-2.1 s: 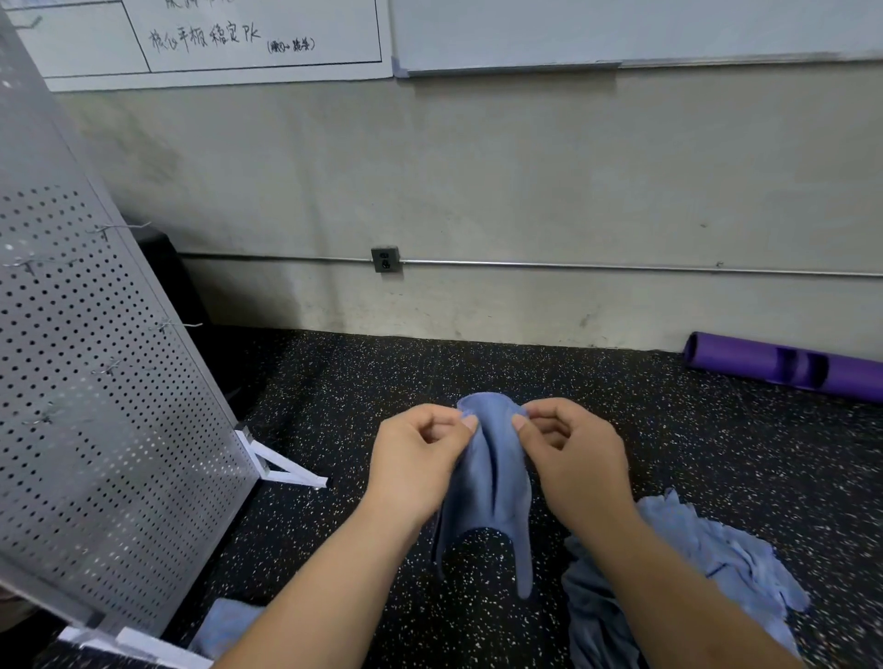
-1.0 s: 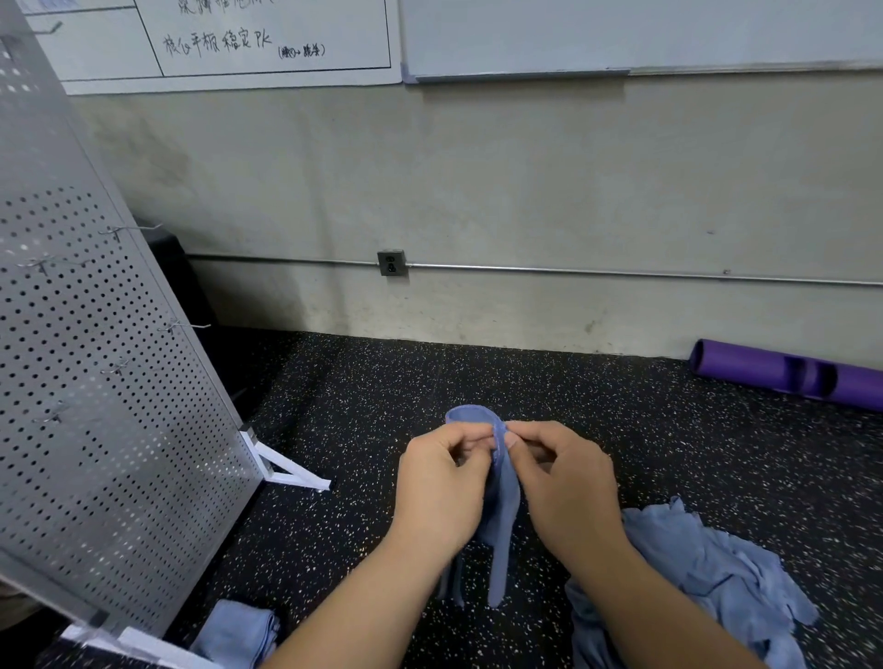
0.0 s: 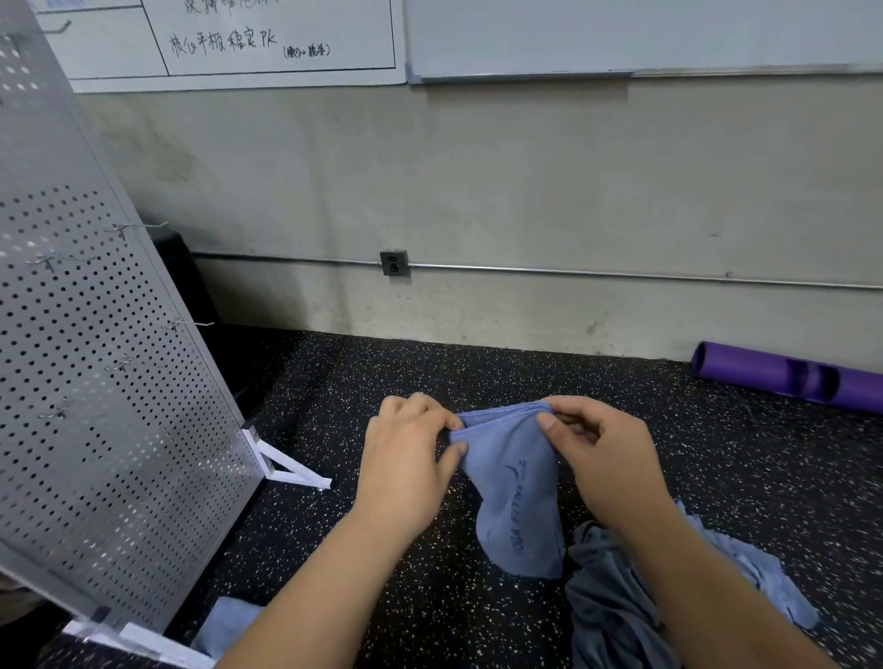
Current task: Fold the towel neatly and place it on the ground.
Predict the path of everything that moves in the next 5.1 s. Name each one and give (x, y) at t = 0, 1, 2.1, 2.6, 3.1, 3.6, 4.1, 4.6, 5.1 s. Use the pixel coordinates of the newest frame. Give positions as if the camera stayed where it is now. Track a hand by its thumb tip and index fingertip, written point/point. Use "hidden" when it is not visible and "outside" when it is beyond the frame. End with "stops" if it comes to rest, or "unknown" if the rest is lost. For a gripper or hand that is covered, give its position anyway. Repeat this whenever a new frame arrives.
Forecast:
blue towel with YOGA FITNESS logo: (515, 486) (496, 487) (499, 480) (523, 534) (482, 449) (473, 425) (491, 447) (508, 498) (517, 541)
left hand: (465, 442)/(461, 427) (465, 427)/(459, 423) (454, 422)/(456, 387) (522, 453)/(525, 439) (421, 377)/(428, 365) (340, 361)/(344, 356) (394, 384)/(419, 389) (518, 436)/(526, 423) (514, 489)/(532, 480)
right hand: (544, 420)/(542, 406) (566, 416)/(557, 406) (551, 422)/(546, 412) (531, 458)/(534, 444) (533, 474)/(539, 468) (580, 414)/(580, 397) (580, 417)/(581, 404) (547, 447)/(538, 435) (529, 450)/(529, 445)

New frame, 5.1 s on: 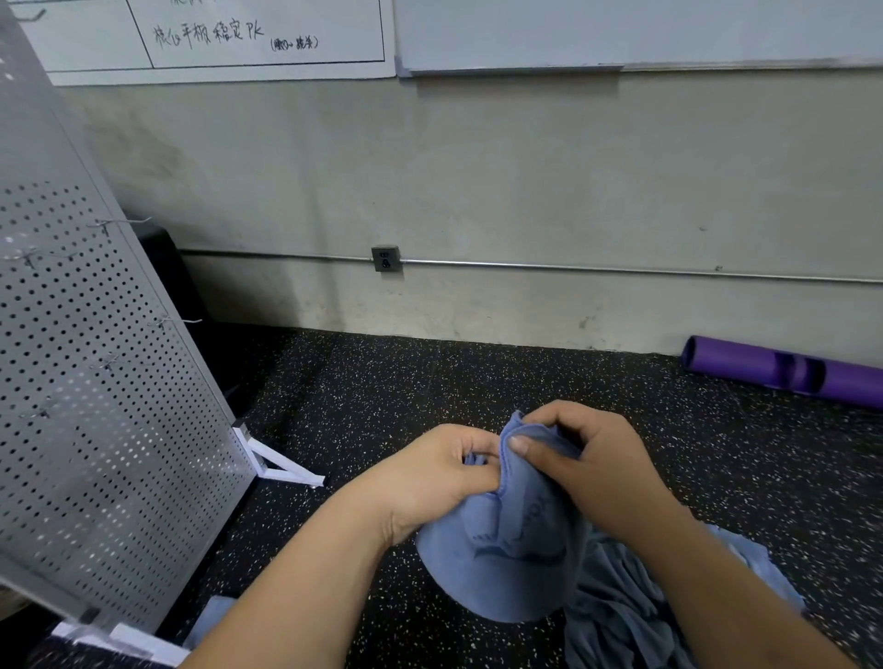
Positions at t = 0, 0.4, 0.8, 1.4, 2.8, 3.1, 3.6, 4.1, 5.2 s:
blue towel with YOGA FITNESS logo: (506, 534) (503, 524) (493, 487) (496, 487) (501, 428) (511, 434) (502, 425) (500, 398) (504, 451)
left hand: (504, 482)/(522, 474) (501, 468)/(516, 467) (485, 424)/(495, 436) (486, 427)/(497, 431) (374, 343)/(393, 370) (413, 424)/(409, 385) (372, 388)/(375, 376) (357, 372)/(363, 369) (384, 384)/(387, 366)
right hand: (518, 443)/(518, 438) (536, 416)/(516, 416) (550, 415)/(546, 400) (533, 430)/(543, 420) (613, 390)/(617, 369) (633, 387)/(635, 374) (623, 415)/(625, 397) (637, 383)/(634, 376) (610, 397)/(609, 370)

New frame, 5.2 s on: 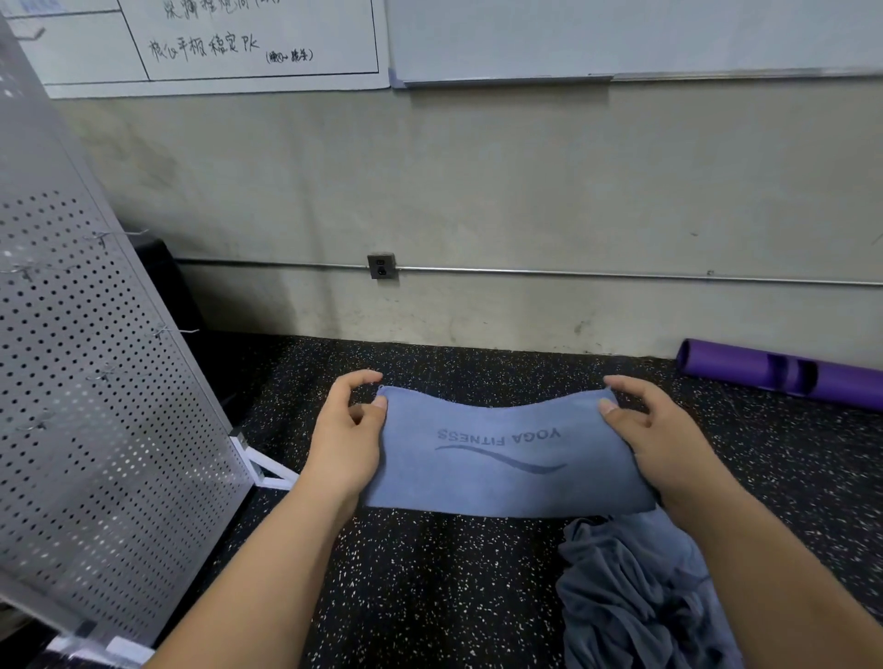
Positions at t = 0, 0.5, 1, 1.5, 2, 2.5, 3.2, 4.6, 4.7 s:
blue towel with YOGA FITNESS logo: (499, 457) (506, 435) (496, 460) (504, 438) (506, 411) (511, 424) (503, 433) (498, 511) (491, 512)
left hand: (379, 391)/(382, 374) (384, 397)/(405, 388) (398, 449)/(401, 395) (391, 437)/(396, 390) (379, 407)/(374, 356) (375, 415)/(377, 402) (384, 416)/(392, 407) (485, 414)/(481, 422) (482, 416)/(479, 419)
right hand: (603, 402)/(601, 376) (622, 410)/(592, 403) (611, 479)/(582, 444) (616, 437)/(604, 402) (627, 416)/(628, 363) (651, 437)/(638, 421) (619, 416)/(611, 428) (510, 422)/(494, 407) (503, 429)/(488, 413)

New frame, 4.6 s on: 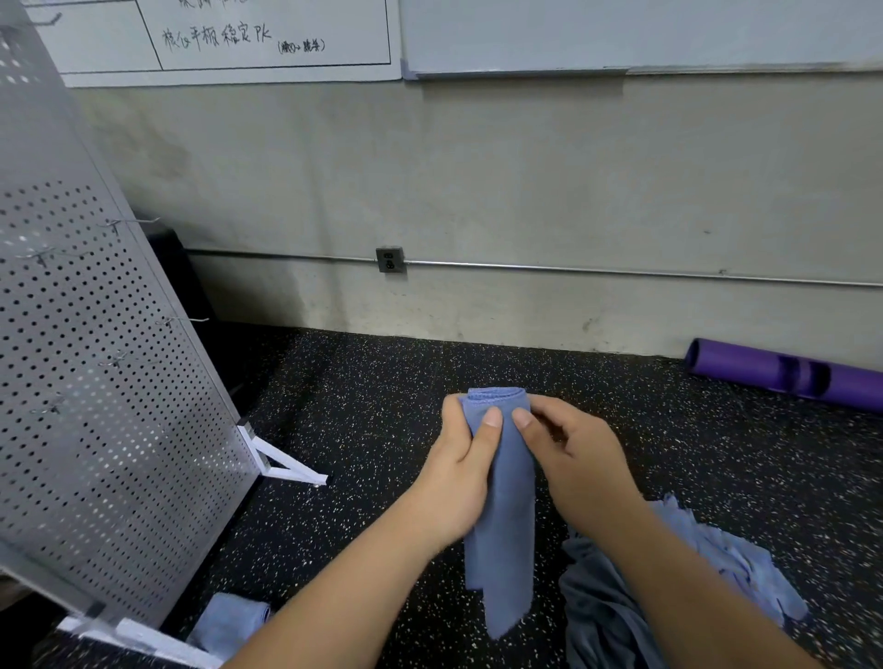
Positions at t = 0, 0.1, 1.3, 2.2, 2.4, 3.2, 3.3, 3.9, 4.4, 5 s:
blue towel with YOGA FITNESS logo: (505, 503) (498, 505) (501, 467) (506, 482) (508, 485) (495, 444) (497, 438) (431, 440) (317, 515) (284, 582)
left hand: (494, 407)/(489, 415) (491, 409)/(488, 411) (490, 408)/(492, 403) (494, 460)/(494, 408) (506, 470)/(495, 410) (485, 418)/(477, 408) (490, 425)/(477, 405) (409, 457)/(391, 399) (304, 547)/(264, 477) (273, 599)/(237, 576)
right hand: (519, 415)/(503, 400) (512, 422)/(497, 406) (503, 439)/(509, 425) (519, 477)/(513, 411) (522, 462)/(514, 421) (497, 455)/(511, 403) (504, 444)/(521, 400) (438, 448)/(447, 402) (299, 529)/(317, 483) (289, 584)/(271, 554)

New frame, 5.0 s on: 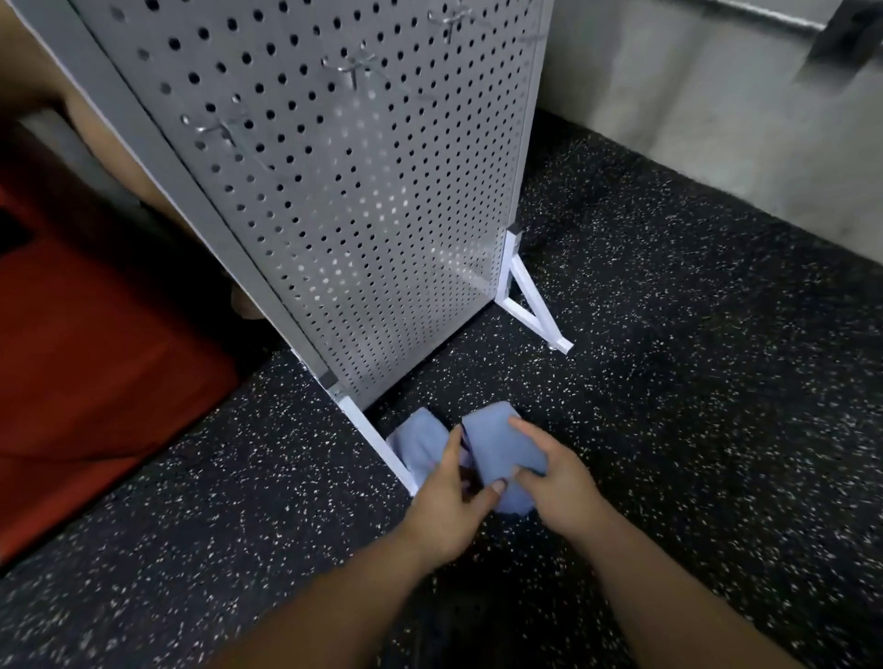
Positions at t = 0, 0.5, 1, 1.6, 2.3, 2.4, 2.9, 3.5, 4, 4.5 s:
blue towel with YOGA FITNESS logo: (499, 450) (469, 422) (460, 419) stops
left hand: (503, 485)/(464, 424) (462, 483)/(453, 439) (457, 487)/(454, 440) (482, 502)/(477, 444) outside outside outside outside outside outside
right hand: (518, 471)/(506, 421) (488, 434)/(470, 394) (484, 435)/(465, 394) (483, 454)/(471, 408) outside outside unknown

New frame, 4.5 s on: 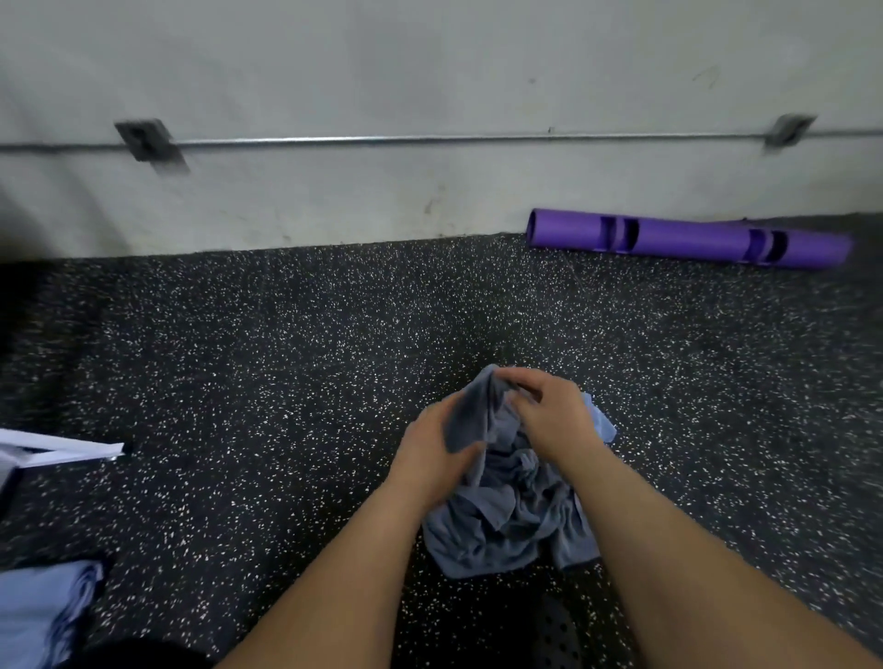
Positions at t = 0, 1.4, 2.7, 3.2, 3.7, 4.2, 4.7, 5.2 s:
plain blue towel: (486, 428) (157, 512) (164, 495) (174, 505) (251, 530) (196, 537) (191, 458) (189, 475)
left hand: (481, 442)/(468, 393) (66, 439)/(52, 423) (88, 347)/(107, 341) (27, 343)/(24, 320) (197, 428)/(202, 361) (180, 414)/(175, 414) (98, 373)/(94, 358) (84, 364)/(71, 351)
right hand: (517, 396)/(496, 373) (233, 364)/(222, 376) (165, 453)/(156, 428) (200, 439)/(215, 436) (190, 449)/(198, 434) (209, 440)/(204, 425) (279, 384)/(244, 387) (207, 441)/(184, 407)

